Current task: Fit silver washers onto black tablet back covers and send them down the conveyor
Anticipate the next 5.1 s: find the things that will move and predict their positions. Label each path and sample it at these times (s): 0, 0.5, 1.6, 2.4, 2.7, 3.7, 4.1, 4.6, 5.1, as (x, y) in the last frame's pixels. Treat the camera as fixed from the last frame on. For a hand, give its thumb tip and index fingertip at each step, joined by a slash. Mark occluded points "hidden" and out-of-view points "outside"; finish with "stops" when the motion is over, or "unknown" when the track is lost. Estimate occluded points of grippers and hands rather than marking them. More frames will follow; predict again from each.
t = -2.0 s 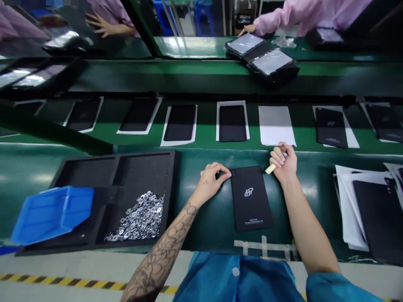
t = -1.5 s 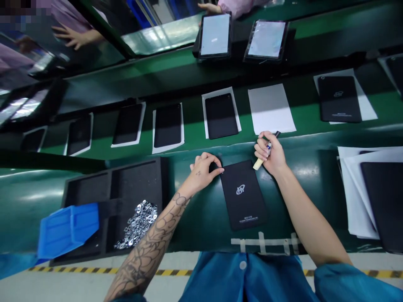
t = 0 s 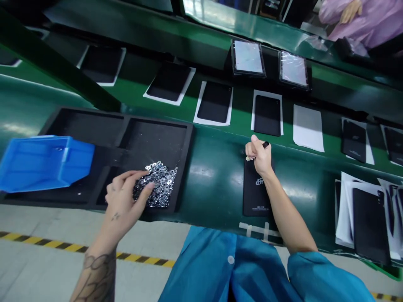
black pressing tool with cream tip: (258, 151) (255, 152) (256, 153) (274, 153) (304, 199) (335, 135) (311, 130) (309, 129) (357, 124)
black tablet back cover: (259, 187) (259, 187) (259, 187) (259, 187) (262, 189) (347, 129) (367, 138) stops
black tablet back cover: (267, 115) (267, 115) (267, 115) (267, 115) (267, 115) (267, 115) (267, 115) (305, 120) (379, 118)
silver washer: hidden hidden (152, 172) (201, 175) (260, 214) (250, 190) (252, 187) (253, 186) (252, 189)
left hand: (152, 183)/(150, 174) (157, 179)/(157, 179) (151, 177)/(150, 177) (197, 178)/(195, 173) (256, 214)/(259, 217) (243, 190)/(246, 190) (246, 187)/(251, 188) stops
right hand: (253, 135)/(258, 158) (247, 142)/(254, 161) (249, 143)/(255, 161) (276, 134)/(273, 156) (290, 191)/(288, 188) (325, 135)/(326, 136) (306, 129)/(308, 127) (305, 127)/(307, 127) (336, 125)/(334, 129)

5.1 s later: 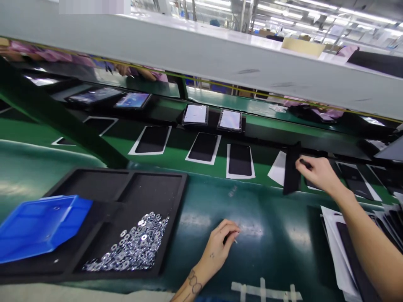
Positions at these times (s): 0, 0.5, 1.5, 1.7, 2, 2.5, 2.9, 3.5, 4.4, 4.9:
black pressing tool with cream tip: (307, 165) (244, 216) (263, 187) (265, 188) (267, 188) (238, 195) (229, 191) (228, 196) (231, 196) (256, 193)
black tablet back cover: (292, 170) (246, 230) (246, 227) stops
silver washer: (238, 232) (216, 211) (224, 203) stops
silver washer: hidden hidden hidden hidden hidden hidden hidden hidden (145, 218) (230, 259)
left hand: (235, 232)/(240, 234) (216, 211)/(216, 213) (225, 202)/(223, 202) (224, 203)/(222, 201) (224, 205)/(224, 193) (224, 191)/(219, 185) (131, 213)/(128, 212) (148, 219)/(149, 213) (142, 221)/(143, 219) (229, 261)/(231, 258)
right hand: (294, 167)/(295, 169) (244, 215)/(241, 211) (263, 172)/(259, 172) (266, 174)/(263, 174) (266, 174)/(264, 178) (232, 184)/(239, 199) (221, 181)/(232, 197) (217, 192)/(229, 203) (221, 191)/(230, 205) (248, 184)/(250, 200)

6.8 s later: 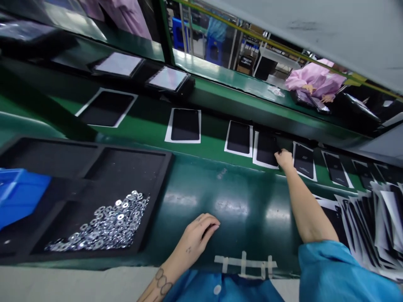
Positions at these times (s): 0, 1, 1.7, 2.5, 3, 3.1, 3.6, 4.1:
black pressing tool with cream tip: (281, 154) (223, 199) (263, 158) (251, 148) (245, 162) (242, 167) (226, 171) (214, 171)
black tablet back cover: (267, 149) (230, 208) (232, 206) (232, 205) (230, 203) stops
black tablet back cover: (239, 138) (239, 138) (239, 138) (237, 139) (231, 139) stops
silver washer: (219, 225) (201, 194) (216, 180) (215, 180) (215, 180) (216, 181) (214, 180) hidden
left hand: (216, 225)/(220, 228) (200, 195)/(200, 196) (215, 180)/(214, 181) (212, 181)/(220, 173) (217, 182)/(216, 176) (216, 183)/(216, 177) (207, 176)/(206, 172) (126, 200)/(124, 196)
right hand: (278, 152)/(279, 153) (226, 195)/(221, 190) (258, 159)/(260, 155) (239, 147)/(248, 144) unknown

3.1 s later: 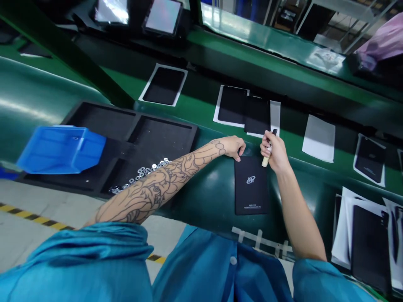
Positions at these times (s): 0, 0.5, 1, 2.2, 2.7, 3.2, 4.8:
black pressing tool with cream tip: (269, 148) (252, 149) (239, 149) (266, 164) (278, 206) (390, 172) (276, 165)
black tablet back cover: (251, 185) (248, 184) (248, 184) (254, 184) (252, 181) (356, 138) (368, 152)
black tablet back cover: (257, 115) (257, 115) (257, 115) (257, 115) (257, 115) (257, 115) (251, 187)
silver washer: hidden hidden hidden hidden (255, 207) (240, 189) (232, 161)
left hand: (237, 161)/(238, 155) (230, 152)/(228, 148) (157, 164)/(156, 160) unknown
right hand: (265, 128)/(267, 139) (267, 129)/(257, 155) (241, 137)/(246, 159) (272, 158)/(259, 172) (264, 196)/(262, 189) (375, 152)/(380, 149) (271, 151)/(266, 152)

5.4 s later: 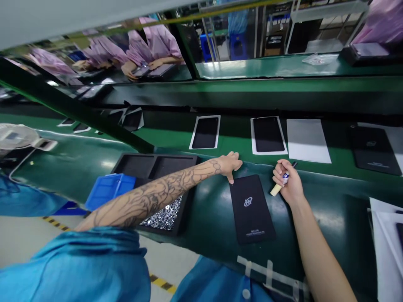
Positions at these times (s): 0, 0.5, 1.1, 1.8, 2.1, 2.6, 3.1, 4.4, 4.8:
black pressing tool with cream tip: (283, 179) (235, 176) (224, 176) (224, 178) (226, 178) (226, 179) (256, 181) (383, 174) (393, 144)
black tablet back cover: (251, 209) (250, 208) (248, 209) (248, 209) (248, 209) (248, 209) (245, 209) (318, 156) (362, 142)
silver washer: (232, 182) (233, 182) hidden hidden hidden hidden (226, 181) (302, 130) hidden
silver washer: hidden hidden hidden (179, 188) (182, 187) (182, 188) (181, 188) (234, 215) (236, 211)
left hand: (231, 185)/(234, 171) (240, 182)/(241, 168) (172, 199)/(173, 194) (178, 191)/(176, 189) (180, 188)/(181, 189) (181, 192)/(183, 194) (178, 194)/(181, 194) (230, 212)/(235, 213) (233, 212)/(238, 212)
right hand: (282, 163)/(281, 164) (235, 160)/(242, 180) (221, 166)/(232, 182) (218, 171)/(230, 185) (221, 171)/(231, 186) (222, 170)/(229, 186) (241, 179)/(246, 182) (348, 162)/(357, 152) (361, 146)/(369, 144)

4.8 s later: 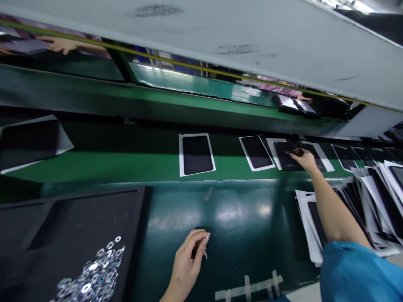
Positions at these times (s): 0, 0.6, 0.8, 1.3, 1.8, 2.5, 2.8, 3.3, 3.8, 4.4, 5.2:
black pressing tool with cream tip: (298, 153) (259, 152) (261, 152) (267, 185) (205, 245) (245, 154) (258, 157) (221, 176) (197, 186) (196, 188) (254, 243)
black tablet back cover: (288, 155) (291, 170) stops
black tablet back cover: (256, 152) (245, 149) (247, 150) (246, 180) (213, 216) (214, 221) (215, 220) (215, 217) (214, 221) stops
white protective sheet: (256, 154) (256, 154) (256, 154) (229, 149) (226, 155) (235, 154) (247, 154) (250, 158) stops
silver washer: (208, 237) (210, 234) (209, 234) (203, 233) (180, 215) (199, 193) (200, 192) (200, 190) hidden hidden hidden
silver washer: hidden hidden hidden hidden hidden hidden hidden hidden hidden (117, 238) (208, 246)
left hand: (205, 240)/(210, 237) (206, 239)/(212, 236) (206, 239)/(212, 236) (204, 238)/(206, 239) (179, 220)/(181, 218) (200, 193)/(199, 194) (201, 193)/(199, 191) (201, 193)/(200, 182) (115, 221)/(113, 217) (115, 242)/(118, 239) (207, 246)/(208, 253)
right hand: (286, 155)/(289, 153) (256, 154)/(257, 150) (258, 153)/(258, 148) (261, 183)/(257, 182) (205, 243)/(195, 234) (239, 157)/(244, 152) (252, 159)/(258, 156) (224, 159)/(224, 177) (186, 175)/(202, 189) (185, 182)/(201, 193) (239, 222)/(236, 216)

